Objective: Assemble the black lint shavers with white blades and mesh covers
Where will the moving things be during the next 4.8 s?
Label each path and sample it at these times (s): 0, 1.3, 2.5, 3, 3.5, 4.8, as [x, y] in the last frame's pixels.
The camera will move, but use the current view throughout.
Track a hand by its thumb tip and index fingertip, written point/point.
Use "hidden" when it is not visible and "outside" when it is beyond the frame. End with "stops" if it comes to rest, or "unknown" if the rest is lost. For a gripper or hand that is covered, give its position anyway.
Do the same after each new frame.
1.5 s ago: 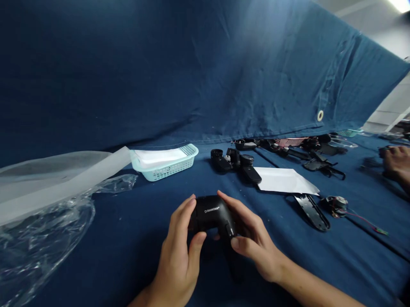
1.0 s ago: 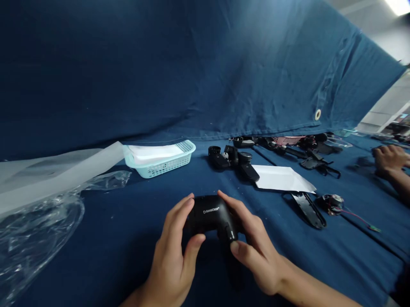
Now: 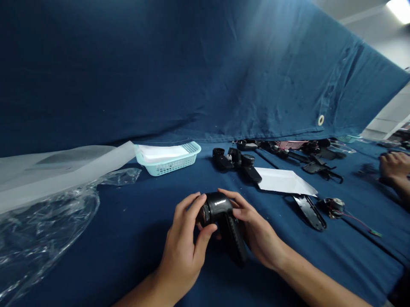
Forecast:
black lint shaver: [224, 220] [221, 218] [229, 240] [223, 211] [224, 211] [217, 211]
left hand: [208, 223]/[205, 197] [206, 215]/[194, 193] [209, 237]/[209, 215] [199, 214]/[204, 191] [201, 215]/[206, 191] [198, 216]/[201, 190]
right hand: [234, 211]/[220, 194] [232, 212]/[217, 192] [227, 214]/[203, 220] [233, 211]/[220, 185] [233, 207]/[219, 188] [230, 213]/[218, 189]

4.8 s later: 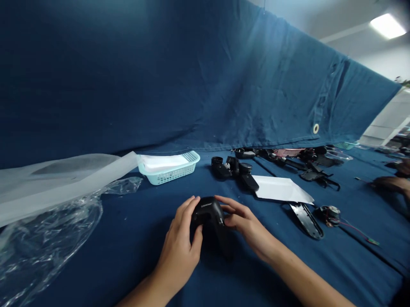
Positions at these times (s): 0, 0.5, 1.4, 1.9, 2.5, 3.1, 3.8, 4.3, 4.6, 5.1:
black lint shaver: [215, 219] [217, 221] [220, 222] [219, 223] [220, 227] [220, 236] [215, 224] stops
left hand: [197, 224]/[199, 199] [198, 228]/[199, 202] [201, 232]/[204, 214] [200, 232]/[202, 216] [199, 229]/[203, 210] [192, 237]/[211, 214] [200, 230]/[190, 200] [205, 227]/[188, 210] [206, 231]/[187, 209] [211, 232]/[193, 207]
right hand: [226, 221]/[215, 198] [226, 219]/[215, 200] [232, 225]/[214, 200] [234, 226]/[215, 199] [234, 229]/[218, 204] [231, 229]/[220, 200] [224, 210]/[214, 204] [219, 229]/[210, 206] [223, 240]/[211, 205] [230, 234]/[215, 205]

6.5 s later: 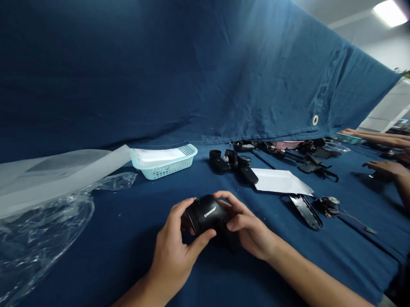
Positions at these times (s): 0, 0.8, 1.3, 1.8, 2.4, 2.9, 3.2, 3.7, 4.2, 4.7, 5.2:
right hand: [232, 231]/[216, 198] [233, 226]/[217, 197] [233, 232]/[215, 195] [227, 231]/[212, 195] [228, 240]/[213, 198] [226, 250]/[217, 206] [223, 228]/[212, 200] [221, 221]/[208, 195] [229, 234]/[209, 194] [231, 232]/[209, 193] [231, 230]/[210, 194]

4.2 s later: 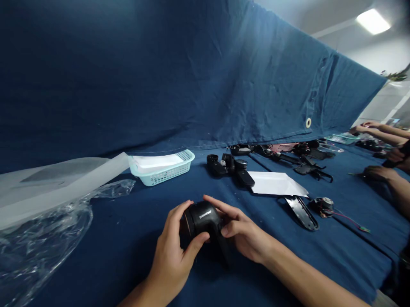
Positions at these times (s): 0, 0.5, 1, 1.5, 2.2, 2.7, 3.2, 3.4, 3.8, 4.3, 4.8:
black lint shaver: [210, 224] [210, 225] [211, 225] [206, 243] stops
left hand: [200, 230]/[190, 204] [200, 230]/[189, 203] [199, 230]/[190, 203] [193, 229]/[190, 205] [190, 231]/[189, 209] stops
right hand: [226, 238]/[205, 199] [227, 236]/[205, 198] [228, 234]/[206, 199] [218, 252]/[203, 217] [212, 253]/[203, 215] [213, 265]/[201, 215] [213, 261]/[201, 214] [214, 261]/[201, 215] [214, 258]/[203, 216] [213, 262]/[202, 218] [213, 262]/[201, 218]

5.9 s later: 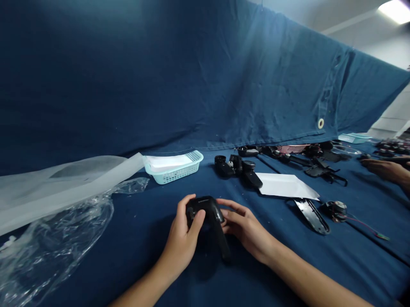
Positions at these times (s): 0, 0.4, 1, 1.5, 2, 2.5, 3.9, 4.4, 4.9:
black lint shaver: [212, 220] [214, 227] [219, 248] [209, 228] [212, 220] [215, 216] [213, 216] [217, 219] [220, 220]
left hand: [199, 212]/[195, 198] [204, 226]/[198, 197] [200, 239]/[212, 213] [187, 228]/[193, 199] [194, 229]/[209, 202] [194, 222]/[202, 204] [205, 221]/[206, 205] [202, 215]/[198, 216] [205, 223]/[211, 210]
right hand: [222, 212]/[217, 203] [228, 206]/[225, 205] [230, 221]/[233, 226] [214, 226]/[209, 227] [220, 226]/[212, 214] [222, 210]/[216, 205] [222, 218]/[216, 215] [221, 208]/[221, 212] [228, 216]/[219, 194]

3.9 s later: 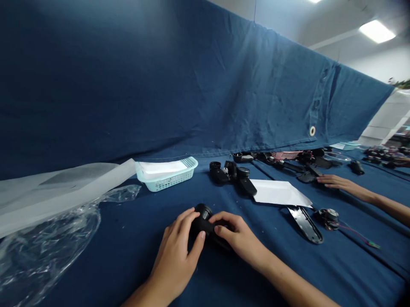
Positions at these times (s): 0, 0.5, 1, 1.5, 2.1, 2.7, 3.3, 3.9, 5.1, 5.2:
black lint shaver: [206, 227] [210, 230] [213, 230] [213, 228] [214, 230] [208, 250] [213, 241] [205, 235] [202, 272] [203, 273]
left hand: [198, 232]/[199, 214] [194, 226]/[191, 226] [197, 234]/[204, 220] [189, 244]/[198, 237] [204, 228]/[208, 207] [200, 244]/[194, 205] [200, 240]/[195, 217] [207, 244]/[202, 217] [200, 285]/[194, 247] [199, 288]/[196, 248]
right hand: [215, 228]/[209, 225] [214, 218]/[214, 222] [222, 225]/[214, 203] [219, 226]/[211, 203] [219, 225]/[209, 209] [212, 228]/[205, 211] [215, 219]/[199, 227] [214, 239]/[202, 217] [212, 286]/[184, 252] [212, 284]/[183, 255]

